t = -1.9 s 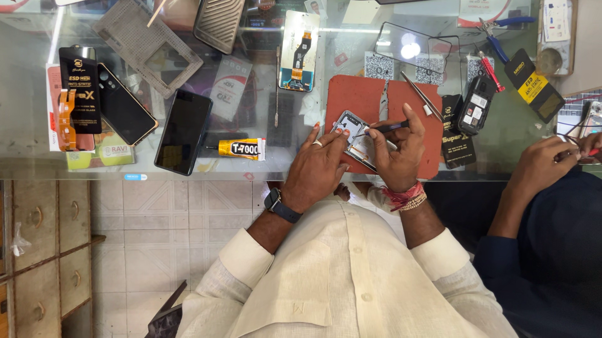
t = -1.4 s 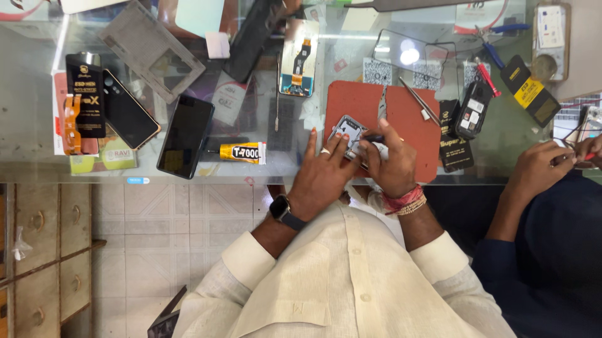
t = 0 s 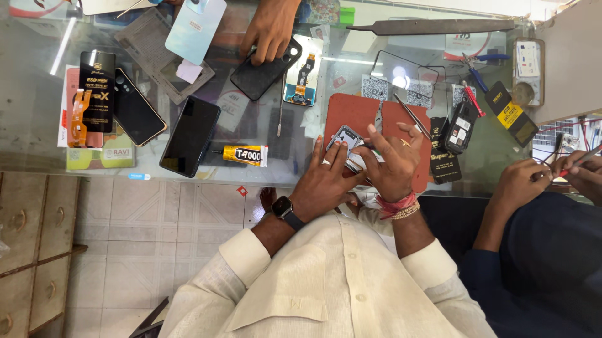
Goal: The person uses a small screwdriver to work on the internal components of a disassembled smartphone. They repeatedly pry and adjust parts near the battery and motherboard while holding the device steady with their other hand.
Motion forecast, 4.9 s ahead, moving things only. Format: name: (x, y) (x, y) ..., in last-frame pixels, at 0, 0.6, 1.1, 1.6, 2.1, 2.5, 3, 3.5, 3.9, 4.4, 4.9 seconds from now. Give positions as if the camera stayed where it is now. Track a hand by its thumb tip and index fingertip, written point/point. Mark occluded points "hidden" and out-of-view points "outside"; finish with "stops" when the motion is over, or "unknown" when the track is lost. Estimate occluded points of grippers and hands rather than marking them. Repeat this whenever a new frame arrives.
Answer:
small dark screwdriver: (367, 144) (365, 142) (362, 141) (363, 145) (360, 143) (423, 133) (406, 114) (406, 118) (374, 132) (363, 133) (363, 134)
left hand: (356, 199)/(371, 169) (360, 198)/(370, 169) (358, 195)/(358, 161) (363, 197)/(367, 180) (357, 195)/(361, 184) (360, 190)/(369, 177) (361, 191)/(368, 178) (362, 197)/(367, 177) (361, 194)/(359, 172) (361, 185)/(348, 161) (361, 184)/(347, 161)
right hand: (358, 147)/(367, 125) (355, 146)/(363, 123) (354, 146)/(361, 125) (361, 143)/(363, 125) (351, 147)/(362, 123) (414, 133)/(452, 116) (395, 117)/(428, 96) (395, 121)/(426, 100) (364, 138)/(392, 115) (355, 138)/(377, 115) (354, 139)/(377, 117)

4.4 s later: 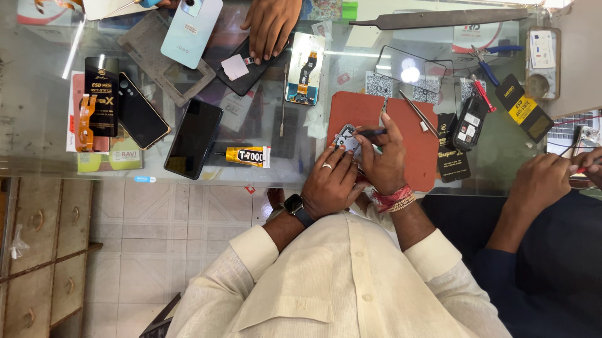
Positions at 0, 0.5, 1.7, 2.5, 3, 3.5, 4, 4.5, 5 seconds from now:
small dark screwdriver: (369, 132) (369, 134) (358, 131) (356, 131) (353, 125) (353, 128) (351, 130) (348, 132) (354, 129)
left hand: (367, 185)/(354, 162) (367, 185)/(353, 161) (366, 191)/(360, 173) (362, 185)/(365, 168) stops
right hand: (361, 138)/(383, 114) (359, 139)/(383, 116) (356, 136)/(365, 110) (350, 132)/(352, 111) (352, 130)/(355, 108) (352, 132)/(352, 109) (346, 135)/(350, 111) (348, 133)/(349, 113) (353, 127)/(354, 106)

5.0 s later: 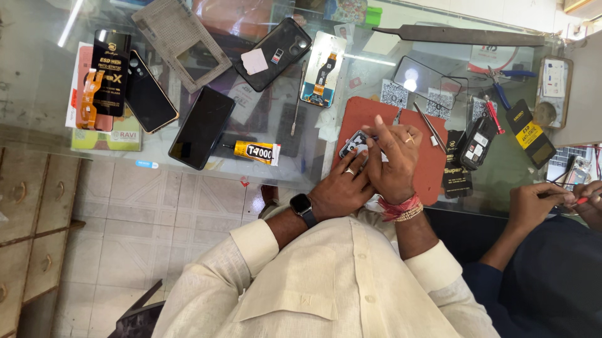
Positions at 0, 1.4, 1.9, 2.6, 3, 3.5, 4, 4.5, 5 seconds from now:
small dark screwdriver: (371, 139) (424, 142) (423, 141) (377, 134) (376, 135) (377, 135) (376, 135) (361, 140) (359, 139)
right hand: (368, 137)/(374, 116) (411, 142)/(449, 121) (408, 144)/(449, 123) (366, 140)/(398, 112) (365, 140)/(398, 112) (366, 140)/(397, 113) (366, 141)/(396, 114) (360, 143)/(366, 120) (358, 143)/(364, 119)

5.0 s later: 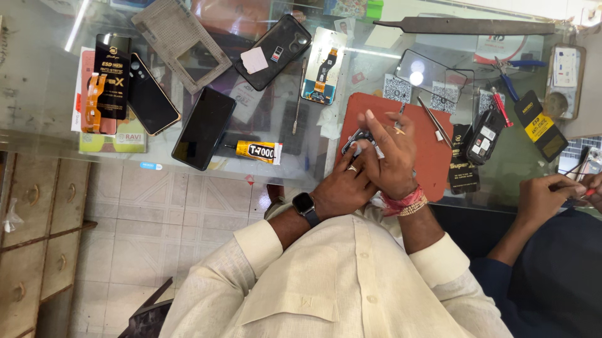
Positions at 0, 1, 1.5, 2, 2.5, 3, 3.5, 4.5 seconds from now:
small dark screwdriver: (362, 136) (360, 134) (355, 130) (362, 127) (359, 124) hidden hidden (454, 153)
opened smartphone with exposed battery: (371, 160) (372, 157) (365, 151) (363, 146) (362, 141) (373, 159) (371, 162) (381, 162)
left hand: (371, 189)/(379, 173) (373, 189)/(381, 172) (372, 187)/(376, 174) (370, 187)/(376, 177) (368, 186)/(375, 176) (354, 193)/(359, 188) (359, 192)/(366, 184) (373, 188)/(391, 175)
right hand: (361, 140)/(366, 115) (359, 135)/(363, 116) (357, 136)/(356, 120) (358, 132)/(363, 109) (358, 129)/(361, 110) (353, 141)/(354, 119) (351, 136)/(354, 115) (443, 148)/(480, 137)

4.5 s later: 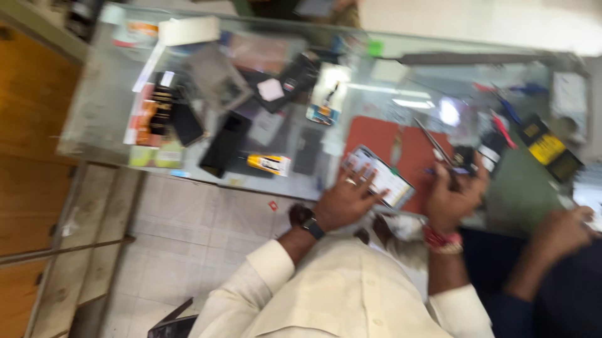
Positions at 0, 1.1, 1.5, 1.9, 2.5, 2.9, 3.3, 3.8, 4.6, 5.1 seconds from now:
small dark screwdriver: (451, 170) (426, 164) (439, 196) (438, 198) (435, 201) (436, 197) (434, 196) (433, 198) (422, 192) (420, 192)
left hand: (372, 203)/(389, 190) (362, 208)/(381, 197) (366, 208)/(387, 200) (370, 209)/(392, 199) (371, 220)/(392, 200) stops
right hand: (440, 166)/(476, 154) (420, 158)/(458, 142) (432, 192)/(471, 182) (433, 198)/(469, 189) (429, 199)/(464, 189) (431, 197)/(467, 188) (430, 196)/(465, 187) (428, 198)/(461, 189) (420, 193)/(442, 179) (417, 193)/(437, 177)

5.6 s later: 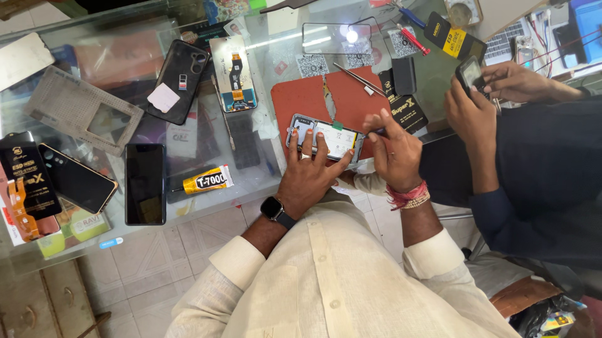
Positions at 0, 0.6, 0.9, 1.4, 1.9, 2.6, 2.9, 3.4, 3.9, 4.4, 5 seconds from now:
small dark screwdriver: (375, 132) (374, 131) (373, 132) (374, 134) (375, 133) (371, 129) (369, 132) (369, 130) (358, 114) (353, 108) (380, 117)
left hand: (341, 175)/(352, 151) (341, 176)/(354, 153) (341, 178)/(355, 153) (338, 171)/(354, 153) (330, 168)/(352, 152) stops
right hand: (374, 132)/(382, 108) (370, 133)/(377, 110) (370, 133)/(373, 112) (375, 133)/(377, 109) (372, 135)/(378, 111) (370, 131)/(370, 110) (367, 134)/(368, 112) (359, 136)/(374, 103) (348, 118)/(371, 89) (342, 111)/(364, 81) (366, 120)/(402, 93)

